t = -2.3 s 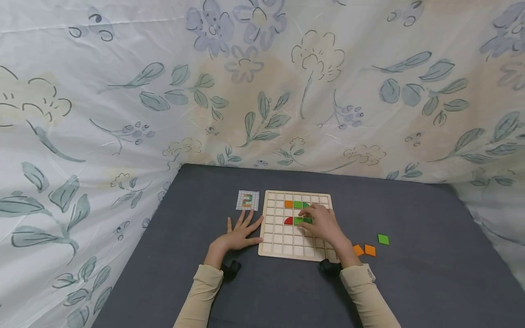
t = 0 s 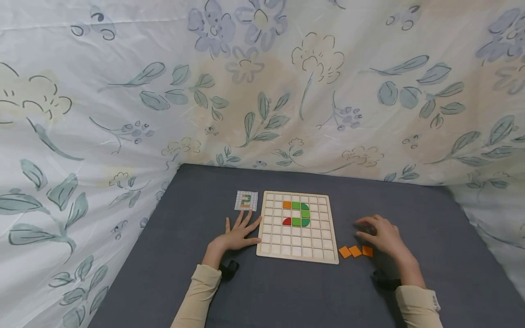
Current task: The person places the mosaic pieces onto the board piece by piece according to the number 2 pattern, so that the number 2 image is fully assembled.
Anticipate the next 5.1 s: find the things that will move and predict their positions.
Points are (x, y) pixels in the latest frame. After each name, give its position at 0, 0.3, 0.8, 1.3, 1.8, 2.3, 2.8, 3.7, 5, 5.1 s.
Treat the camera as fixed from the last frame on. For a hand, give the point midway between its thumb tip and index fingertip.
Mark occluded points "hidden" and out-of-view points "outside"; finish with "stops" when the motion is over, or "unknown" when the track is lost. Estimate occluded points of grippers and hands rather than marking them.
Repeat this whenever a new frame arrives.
green square tile: hidden hidden (380, 239) (380, 240) (380, 240) (379, 237) (370, 234) (348, 233) (316, 227) (314, 227)
right hand: (359, 229) (367, 233) (377, 239) (383, 244) (384, 244) (382, 241) (373, 238) (350, 235) (318, 230) (316, 229)

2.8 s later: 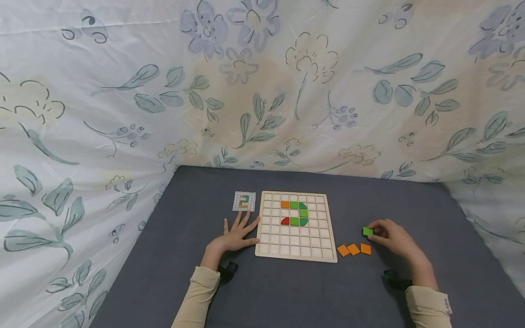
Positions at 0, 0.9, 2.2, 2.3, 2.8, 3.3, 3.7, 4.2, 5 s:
green square tile: (367, 232) (345, 231) (314, 227) (312, 226) (301, 226) (292, 227) (288, 229) stops
right hand: (371, 236) (348, 234) (316, 229) (314, 229) (303, 229) (293, 230) (289, 232) stops

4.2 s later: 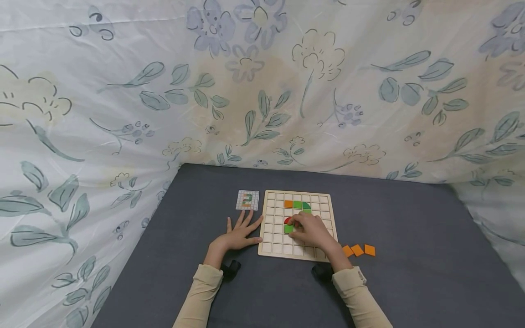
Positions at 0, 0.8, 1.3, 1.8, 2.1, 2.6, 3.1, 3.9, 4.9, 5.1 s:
right hand: (290, 232) (293, 231) (300, 231) (309, 232) (315, 234) (326, 236) (334, 240) (343, 251) (349, 254) (349, 253)

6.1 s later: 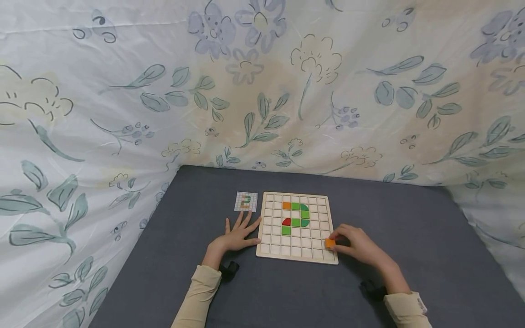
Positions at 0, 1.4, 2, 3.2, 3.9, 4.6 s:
orange square tile: (330, 243) (303, 241) (293, 240) (287, 240) stops
right hand: (332, 246) (304, 243) (294, 243) (288, 243) (294, 242) (309, 242)

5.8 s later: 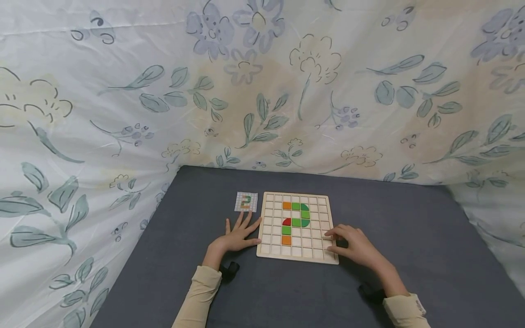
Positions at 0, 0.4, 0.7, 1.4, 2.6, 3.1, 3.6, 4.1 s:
orange square tile: (354, 251) (354, 251) (354, 251) (354, 251) (350, 248) (343, 244) (331, 243) (321, 242)
right hand: (328, 244) (334, 246) (339, 247) (352, 254) (350, 251) (342, 248) (331, 246) (321, 245)

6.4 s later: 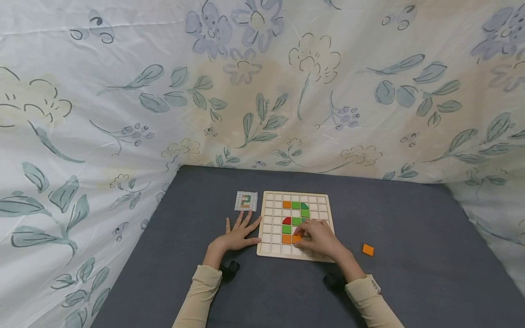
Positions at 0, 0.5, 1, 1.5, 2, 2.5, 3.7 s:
right hand: (296, 242) (298, 243) (307, 242) (318, 242) (328, 243) (339, 243) (360, 250)

